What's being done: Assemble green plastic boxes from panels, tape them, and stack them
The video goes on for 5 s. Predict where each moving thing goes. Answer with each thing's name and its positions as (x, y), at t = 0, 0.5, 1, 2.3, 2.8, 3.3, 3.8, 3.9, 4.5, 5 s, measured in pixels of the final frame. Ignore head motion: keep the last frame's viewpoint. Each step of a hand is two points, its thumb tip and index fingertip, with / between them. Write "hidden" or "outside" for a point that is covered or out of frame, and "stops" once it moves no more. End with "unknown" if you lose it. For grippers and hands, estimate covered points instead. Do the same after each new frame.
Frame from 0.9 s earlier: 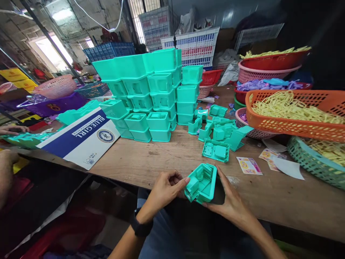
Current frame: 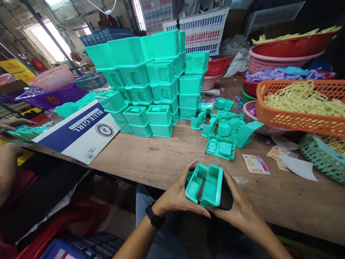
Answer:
green plastic box half: (196, 183) (191, 178) (192, 178) (190, 177) (190, 177) (191, 177) (196, 176) (197, 177) (200, 175) (203, 176)
green plastic box half: (212, 186) (205, 183) (205, 183) (202, 181) (202, 181) (203, 183) (204, 188) (204, 188) (207, 188) (209, 188)
left hand: (211, 221)/(197, 160) (206, 216)/(192, 157) (209, 217)/(191, 157) (215, 206)/(189, 165) (214, 203)/(188, 164) (205, 198)/(190, 166) (202, 204)/(192, 170) (203, 202)/(191, 172) (205, 202)/(194, 173) (209, 203)/(196, 170)
right hand: (210, 202)/(220, 167) (204, 201)/(211, 165) (202, 201)/(211, 164) (198, 196)/(212, 164) (200, 195)/(212, 164) (203, 199)/(211, 164) (216, 158)/(195, 161) (217, 158)/(198, 162) (223, 160)/(203, 162) (222, 163)/(205, 165)

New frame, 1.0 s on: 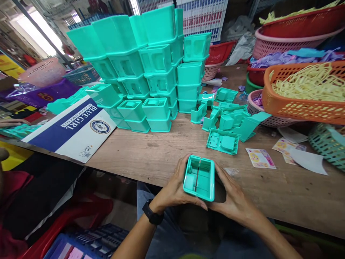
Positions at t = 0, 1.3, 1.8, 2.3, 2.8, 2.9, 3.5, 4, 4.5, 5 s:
green plastic box half: (192, 176) (191, 174) (191, 174) (192, 174) (197, 174) (198, 174) (201, 172) (204, 173) (203, 172) (210, 172)
green plastic box half: (206, 180) (204, 178) (204, 178) (204, 181) (205, 186) (205, 186) (209, 185) (211, 185) (209, 185) (216, 189)
left hand: (211, 217)/(191, 153) (218, 205)/(189, 161) (216, 201)/(188, 161) (207, 196)/(191, 163) (204, 202)/(193, 166) (205, 200)/(192, 169) (207, 200)/(195, 170) (211, 201)/(196, 167) (210, 199)/(196, 167) (213, 206)/(194, 163)
right hand: (203, 198)/(213, 160) (200, 193)/(214, 160) (201, 192)/(214, 160) (205, 196)/(212, 160) (219, 154)/(196, 157) (220, 154)/(198, 159) (226, 156)/(204, 158) (224, 158)/(207, 161) unknown

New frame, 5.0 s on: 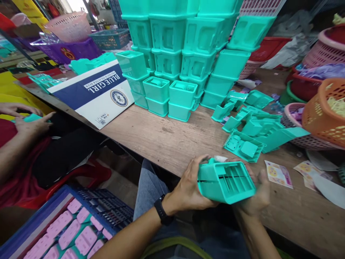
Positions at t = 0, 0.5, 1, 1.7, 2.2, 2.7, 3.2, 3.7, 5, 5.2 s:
green plastic box half: (224, 172) (219, 167) (225, 168) (228, 169) (232, 173) (232, 174) (231, 169) (234, 171) (208, 166) (207, 167)
green plastic box half: (227, 189) (220, 185) (225, 184) (227, 187) (230, 191) (233, 192) (230, 186) (238, 190) (209, 182) (207, 181)
left hand: (221, 204)/(212, 158) (225, 199)/(223, 157) (228, 200)/(225, 160) (234, 205)/(220, 155) (235, 208)/(224, 160) (232, 203)/(228, 170) (235, 201)/(232, 167) (238, 206)/(229, 173) (213, 180)/(212, 164) (210, 174)/(212, 164)
right hand: (257, 167)/(232, 162) (236, 169)/(219, 154) (253, 167)/(227, 157) (251, 175)/(230, 159) (256, 181)/(235, 164) (266, 178)/(233, 164) (261, 168)/(231, 158) (276, 170)/(233, 156) (225, 163)/(207, 156) (215, 159)/(203, 161)

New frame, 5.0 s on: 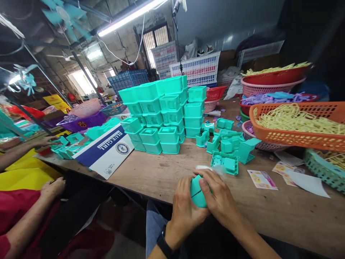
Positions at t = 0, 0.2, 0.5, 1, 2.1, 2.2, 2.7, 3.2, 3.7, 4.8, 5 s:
green plastic box half: (196, 186) (195, 186) (188, 189) (194, 185) (204, 191) (205, 195) (202, 194) (200, 194) (216, 195) (213, 196) (214, 192)
green plastic box half: (200, 199) (198, 199) (192, 200) (202, 199) (213, 207) (215, 210) (207, 209) (205, 207) (227, 211) (221, 213) (221, 209)
left hand: (205, 198)/(200, 184) (201, 193)/(200, 184) (202, 198)/(195, 185) (195, 198)/(190, 187) (218, 213)/(199, 186) (219, 216)/(201, 187) (217, 209)/(207, 189) (217, 213)/(203, 188) (232, 230)/(202, 189) (231, 225)/(216, 184) (230, 223)/(214, 184)
right hand: (201, 178)/(193, 177) (194, 177)/(192, 182) (193, 174)/(187, 182) (195, 199)/(190, 195) (225, 175)/(210, 169) (223, 174)/(206, 177) (208, 187)/(197, 184) (210, 179)/(198, 179) (243, 175)/(211, 178) (233, 185)/(209, 182) (233, 185)/(209, 175)

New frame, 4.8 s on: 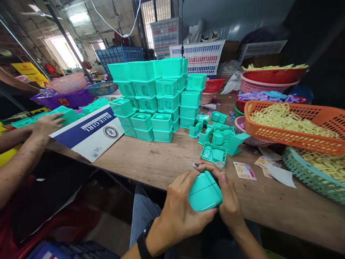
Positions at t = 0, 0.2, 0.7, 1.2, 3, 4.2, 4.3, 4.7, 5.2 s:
green plastic box half: (202, 183) (202, 179) (196, 178) (196, 180) hidden (192, 178) (192, 177) (193, 180) (192, 182)
green plastic box half: (207, 199) (207, 195) (198, 199) (201, 198) hidden (192, 195) (192, 195) (198, 192) (197, 194)
left hand: (214, 209)/(205, 172) (214, 207)/(203, 173) (197, 207)/(194, 163) (201, 207)/(197, 180) (179, 168)/(193, 197) (183, 182)/(188, 177) (183, 181)/(189, 176) (184, 175)/(190, 171) (193, 208)/(180, 180)
right hand: (223, 173)/(199, 170) (222, 174)/(199, 164) (216, 183)/(197, 167) (218, 176)/(198, 165) unknown

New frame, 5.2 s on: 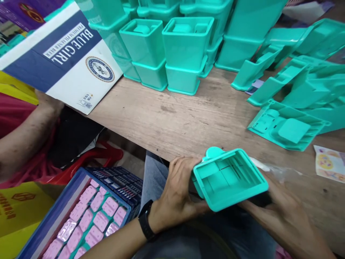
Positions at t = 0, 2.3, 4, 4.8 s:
green plastic box half: (226, 169) (276, 201) (232, 107) (186, 113)
green plastic box half: (233, 191) (280, 238) (218, 134) (216, 115)
left hand: (220, 204)/(207, 164) (232, 229)/(244, 173) (192, 120)/(203, 117) (181, 108)/(203, 107)

